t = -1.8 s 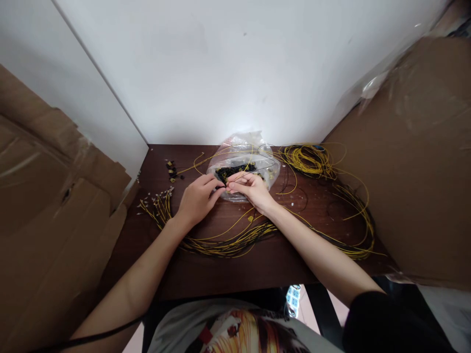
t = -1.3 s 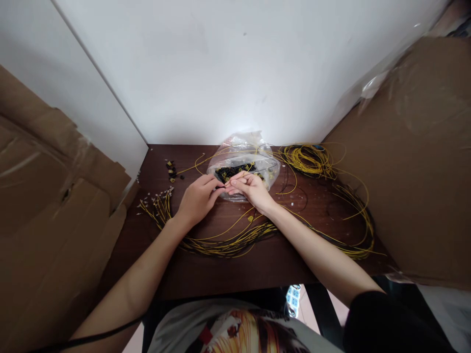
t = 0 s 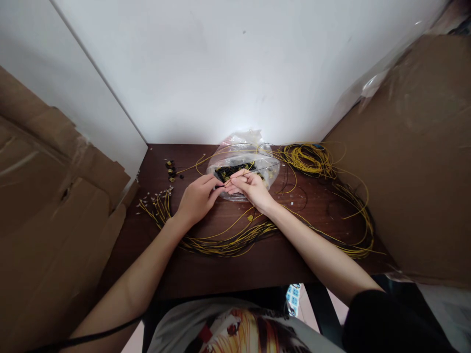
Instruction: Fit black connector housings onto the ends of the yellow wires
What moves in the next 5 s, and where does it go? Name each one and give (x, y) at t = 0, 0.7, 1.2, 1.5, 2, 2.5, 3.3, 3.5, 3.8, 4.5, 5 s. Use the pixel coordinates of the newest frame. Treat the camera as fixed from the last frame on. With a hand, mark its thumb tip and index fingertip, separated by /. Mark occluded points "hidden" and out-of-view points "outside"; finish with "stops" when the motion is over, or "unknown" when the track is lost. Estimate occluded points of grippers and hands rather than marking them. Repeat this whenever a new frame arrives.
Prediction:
left hand: (223, 189)/(224, 189) (223, 188)/(227, 188) (223, 187)/(225, 187) (223, 188)/(225, 187) (224, 189)/(224, 189) (224, 191)/(223, 191) (222, 186)/(223, 186) (222, 187)/(222, 187) (221, 188)/(222, 187) (222, 191)/(221, 195) (223, 193)/(218, 200)

